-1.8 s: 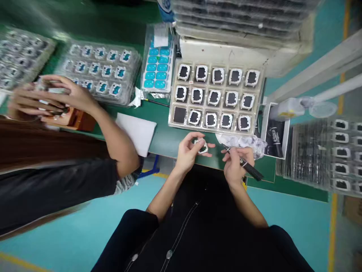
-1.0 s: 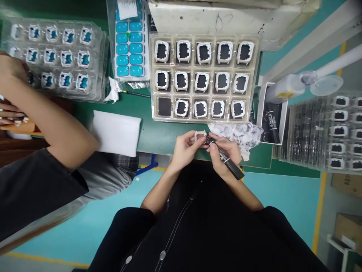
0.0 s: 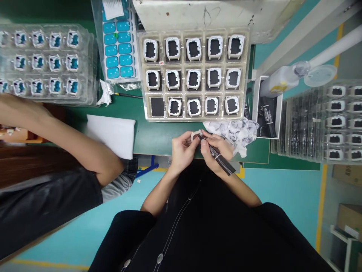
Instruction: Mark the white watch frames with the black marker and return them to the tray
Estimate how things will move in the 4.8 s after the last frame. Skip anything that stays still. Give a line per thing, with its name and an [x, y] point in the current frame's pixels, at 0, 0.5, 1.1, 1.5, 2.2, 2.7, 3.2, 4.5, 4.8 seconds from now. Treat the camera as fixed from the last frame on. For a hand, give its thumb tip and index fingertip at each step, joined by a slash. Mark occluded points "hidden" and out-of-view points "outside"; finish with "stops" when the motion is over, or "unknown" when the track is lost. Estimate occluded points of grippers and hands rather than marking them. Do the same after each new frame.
black marker: [218, 156] [218, 156] [221, 153] [217, 156] [215, 157] [224, 158] [225, 156] stops
white watch frame: [197, 136] [197, 136] [198, 137] [197, 137] [197, 137] [193, 137] [188, 134] [151, 106] [156, 108]
left hand: [203, 137]/[200, 140] [201, 136]/[200, 141] [202, 137]/[200, 141] [201, 137]/[198, 144] [203, 137]/[199, 142] [202, 136]/[200, 137] [197, 135]/[197, 130] [156, 105]/[145, 98] [151, 108]/[154, 107]
right hand: [202, 142]/[203, 143] [203, 141]/[203, 143] [204, 138]/[205, 143] [202, 141]/[201, 145] [200, 142]/[201, 144] [208, 144]/[211, 146] [213, 143]/[216, 145] stops

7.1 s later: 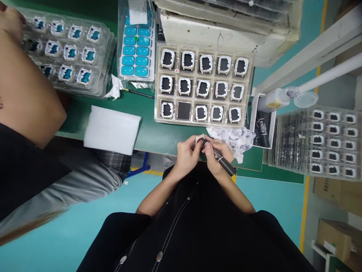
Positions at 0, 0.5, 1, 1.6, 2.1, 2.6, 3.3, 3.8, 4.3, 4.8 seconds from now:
black marker: [219, 158] [221, 157] [219, 158] [227, 157] [235, 157] [234, 156] [234, 157] [235, 158] [224, 161] [221, 157]
white watch frame: [200, 141] [200, 141] [200, 140] [199, 141] [198, 138] [185, 110] stops
white watch frame: [201, 113] [201, 113] [201, 113] [201, 113] [201, 113] [201, 113] [201, 113] [197, 123] [200, 136] [201, 139]
left hand: [202, 140]/[204, 143] [202, 139]/[203, 144] [202, 139]/[202, 145] [209, 140]/[204, 143] [207, 139]/[203, 142] [187, 109]/[179, 113] [203, 112]/[199, 110] [205, 125]/[191, 126] [207, 139]/[205, 141] [206, 140]/[201, 146]
right hand: [207, 145]/[208, 146] [208, 142]/[207, 146] [206, 145]/[205, 148] [215, 144]/[218, 148] [226, 141]/[228, 146] [226, 141]/[226, 146] [226, 141]/[226, 146] [228, 142]/[228, 148] [211, 147]/[212, 148] [209, 144]/[209, 146]

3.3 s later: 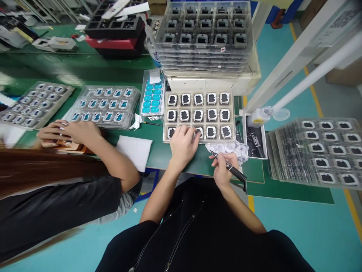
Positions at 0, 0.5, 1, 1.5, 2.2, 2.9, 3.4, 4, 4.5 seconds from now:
black marker: [229, 167] [231, 168] [219, 170] [217, 168] [215, 169] [215, 169] [216, 169] [218, 169] [229, 167]
white watch frame: [199, 133] [192, 140] [199, 152] [201, 154] [201, 155] [200, 155] [199, 154] [198, 154] [195, 152]
left hand: [198, 131]/[195, 131] [198, 140]/[188, 142] [204, 153]/[204, 155] [204, 154]/[201, 160] [203, 155]/[199, 162] [204, 155]/[200, 162] [204, 154]/[200, 160] [205, 154]/[202, 158] [202, 153]/[199, 158]
right hand: [220, 153]/[221, 158] [221, 154]/[223, 159] [207, 159]/[209, 160] [206, 156]/[205, 158] [204, 157]/[203, 159] [205, 157]/[204, 159] [205, 158]/[204, 160] [207, 158]/[208, 160] [219, 153]/[222, 158]

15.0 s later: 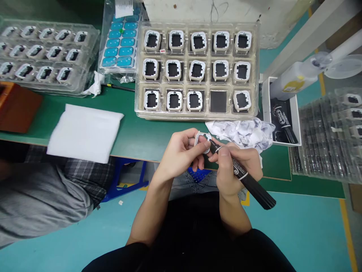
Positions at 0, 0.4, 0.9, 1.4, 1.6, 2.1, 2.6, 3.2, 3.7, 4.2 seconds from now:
black marker: [242, 174] [256, 176] [309, 181] [304, 181] [297, 179] [295, 180] [310, 189] [244, 177] [242, 176] [236, 182]
white watch frame: [203, 142] [206, 143] [212, 142] [220, 102] stops
white watch frame: [242, 100] [242, 100] [242, 100] [242, 100] [242, 100] [238, 106] [206, 138] [206, 139] stops
left hand: [221, 142]/[205, 147] [220, 146]/[210, 151] [222, 145]/[216, 147] [219, 101]/[212, 104] [227, 98]/[216, 100] [244, 108]/[237, 98] [218, 141]/[207, 135] [215, 142]/[212, 144] [216, 142]/[211, 147] [212, 144]/[204, 153]
right hand: [221, 149]/[226, 153] [237, 150]/[241, 155] [292, 149]/[291, 158] [287, 149]/[283, 157] [290, 150]/[281, 157] [294, 155]/[283, 162] [293, 156]/[289, 162] [216, 151]/[222, 152] [214, 149]/[218, 149] [211, 149]/[210, 155]

